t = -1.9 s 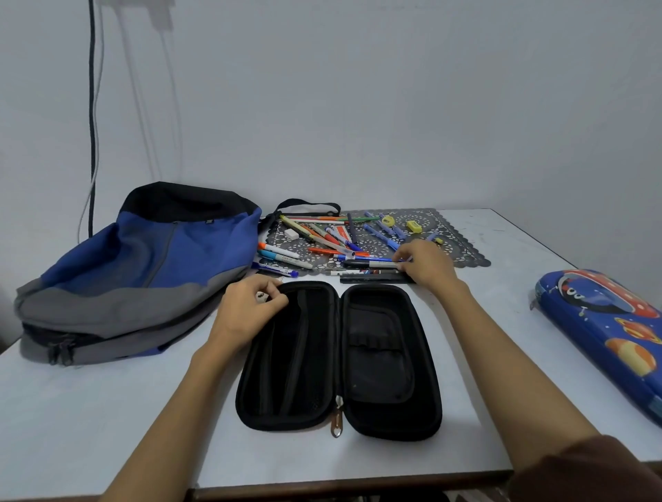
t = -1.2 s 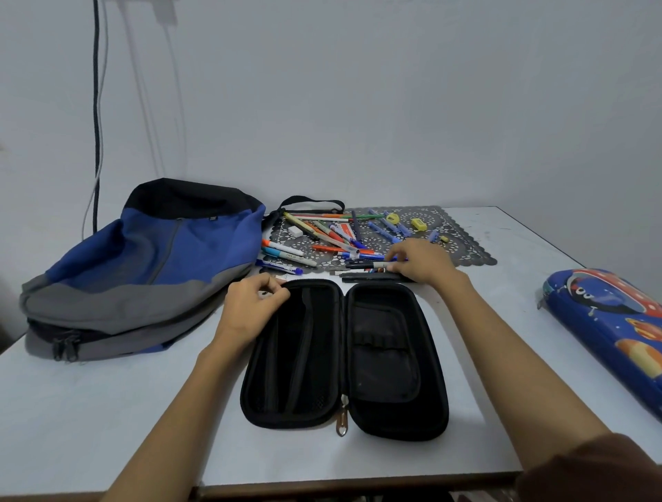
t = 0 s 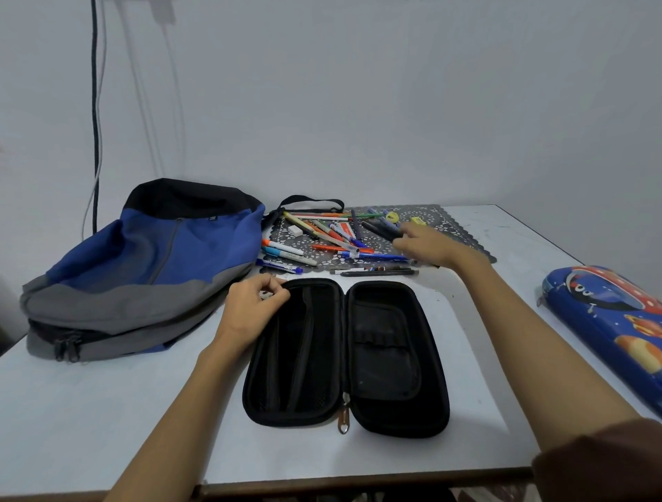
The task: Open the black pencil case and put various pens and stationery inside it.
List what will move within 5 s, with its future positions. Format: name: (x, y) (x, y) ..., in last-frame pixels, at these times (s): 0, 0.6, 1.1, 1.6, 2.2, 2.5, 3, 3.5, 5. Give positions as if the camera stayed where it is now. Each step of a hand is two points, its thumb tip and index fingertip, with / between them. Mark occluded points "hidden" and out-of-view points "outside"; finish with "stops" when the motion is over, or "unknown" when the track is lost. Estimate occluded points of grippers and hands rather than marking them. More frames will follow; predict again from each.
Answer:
bunch of markers (black, blue, red, teal): (387, 231) (439, 220) (385, 221) (351, 225) (353, 234) (358, 211) (331, 224) (336, 224) (291, 232)
right hand: (391, 247)/(398, 246) (437, 231)/(436, 231) (386, 230)/(390, 238) (362, 234)/(363, 237) (363, 238)/(369, 232) (357, 230)/(361, 224) (336, 232)/(332, 226) (344, 240)/(345, 232) (293, 243)/(305, 243)

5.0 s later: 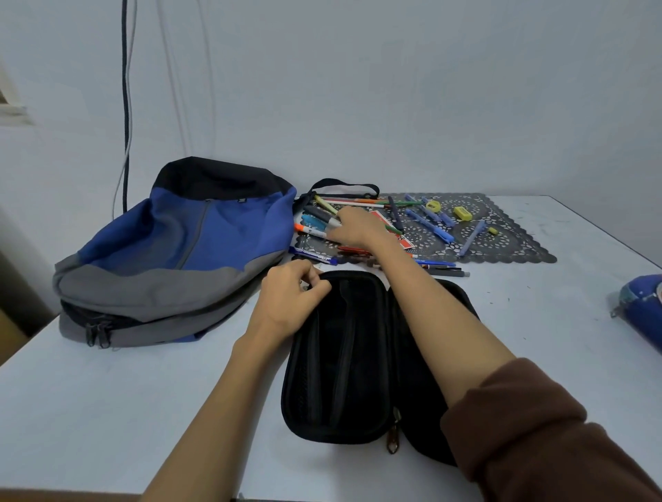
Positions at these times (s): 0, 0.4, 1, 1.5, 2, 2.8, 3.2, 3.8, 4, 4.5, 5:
bunch of markers (black, blue, red, teal): (326, 219) (361, 195) (346, 282) (344, 291) (344, 289) (329, 296) (331, 303) (336, 321) (335, 322) (335, 329) (335, 329)
right hand: (328, 231)/(341, 232) (345, 197)/(347, 200) (321, 287)/(328, 281) (326, 304)/(333, 297) (339, 287)/(345, 293) (330, 275)/(330, 280) (324, 304)/(334, 262) (322, 279)/(327, 268) (324, 290)/(328, 273) (331, 291)/(330, 277) (345, 306)/(348, 294)

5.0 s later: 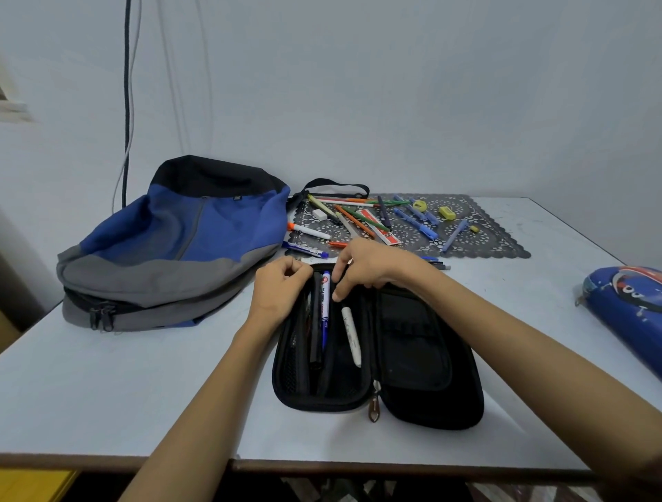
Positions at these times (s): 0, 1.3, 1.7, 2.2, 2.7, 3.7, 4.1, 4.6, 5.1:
bunch of markers (black, blue, red, teal): (325, 316) (324, 324) (323, 322) (324, 325) (324, 327) (326, 331) (327, 336) (325, 330) (325, 330)
left hand: (307, 268)/(306, 279) (303, 268)/(305, 280) (312, 268)/(310, 276) (335, 288)/(320, 273) (329, 302)/(323, 284) (328, 330)/(339, 291) (320, 299)/(311, 267) (314, 284)/(315, 261) (308, 289)/(312, 263)
right hand: (334, 294)/(338, 283) (312, 286)/(314, 283) (320, 286)/(317, 279) (343, 280)/(332, 280) (341, 297)/(331, 292) (336, 292)/(333, 284) (336, 298)/(334, 291) (327, 236)/(314, 238) (319, 232)/(323, 226)

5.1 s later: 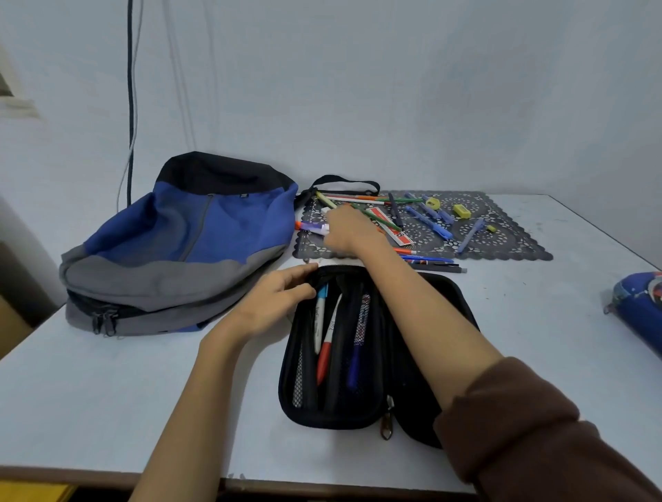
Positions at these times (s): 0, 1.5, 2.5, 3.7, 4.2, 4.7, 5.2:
bunch of pens and colored pencils with orange highlighter: (319, 228) (363, 217) (375, 209) (406, 181) (386, 201) (388, 180) (335, 261)
left hand: (317, 293)/(321, 265) (315, 290)/(321, 263) (316, 291)/(323, 264) (316, 290)/(324, 262) (313, 288)/(324, 262) (313, 294)/(308, 294) (311, 288)/(308, 299)
right hand: (328, 232)/(332, 225) (364, 226)/(374, 223) (384, 216)/(393, 218) (405, 195)/(414, 189) (397, 216)/(401, 199) (369, 176)/(368, 182) (311, 252)/(315, 250)

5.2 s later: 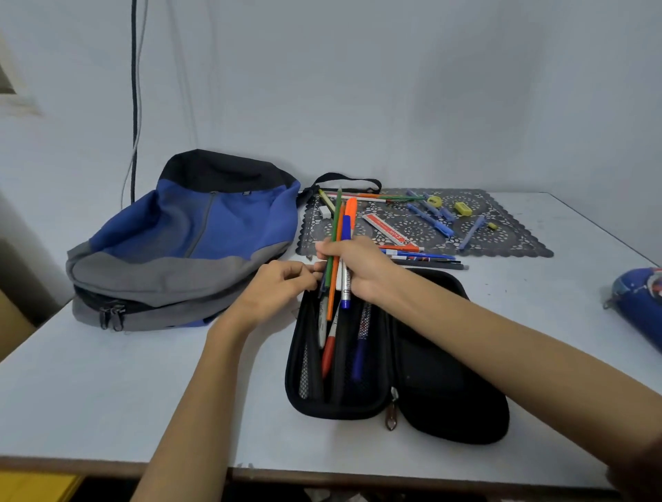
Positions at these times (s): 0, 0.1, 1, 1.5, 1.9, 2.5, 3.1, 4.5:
bunch of pens and colored pencils with orange highlighter: (339, 257) (338, 259) (339, 271) (338, 281) (338, 289) (336, 296) (335, 308) (333, 311)
right hand: (315, 249)/(319, 246) (311, 247)/(315, 248) (317, 252)/(323, 246) (320, 251)/(321, 249) (321, 274)/(330, 239) (336, 237)/(329, 243) (339, 248)/(333, 245) (323, 258)/(325, 263)

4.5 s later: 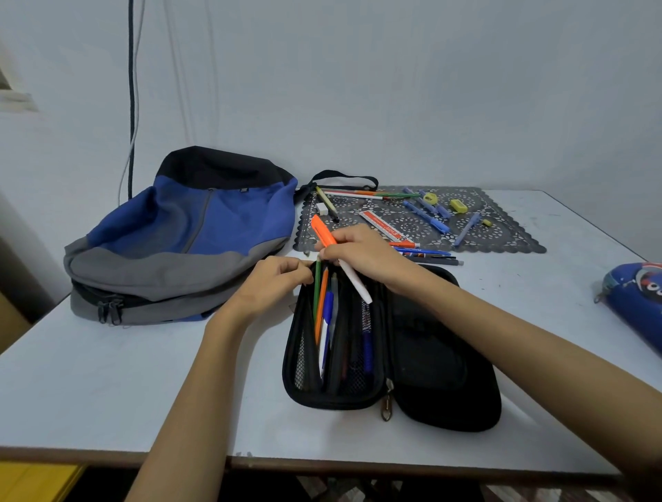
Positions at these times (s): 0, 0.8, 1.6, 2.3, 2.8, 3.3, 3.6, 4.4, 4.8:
bunch of pens and colored pencils with orange highlighter: (330, 305) (327, 310) (328, 309) (327, 318) (325, 322) (326, 326) (325, 329) (326, 325) (325, 324)
right hand: (320, 253)/(322, 258) (315, 256)/(336, 262) (320, 261)/(321, 231) (334, 285)/(338, 284) (313, 262)/(322, 260) (322, 281)/(319, 265) (322, 298)/(318, 290) (324, 287)/(322, 276) (324, 283)/(321, 272)

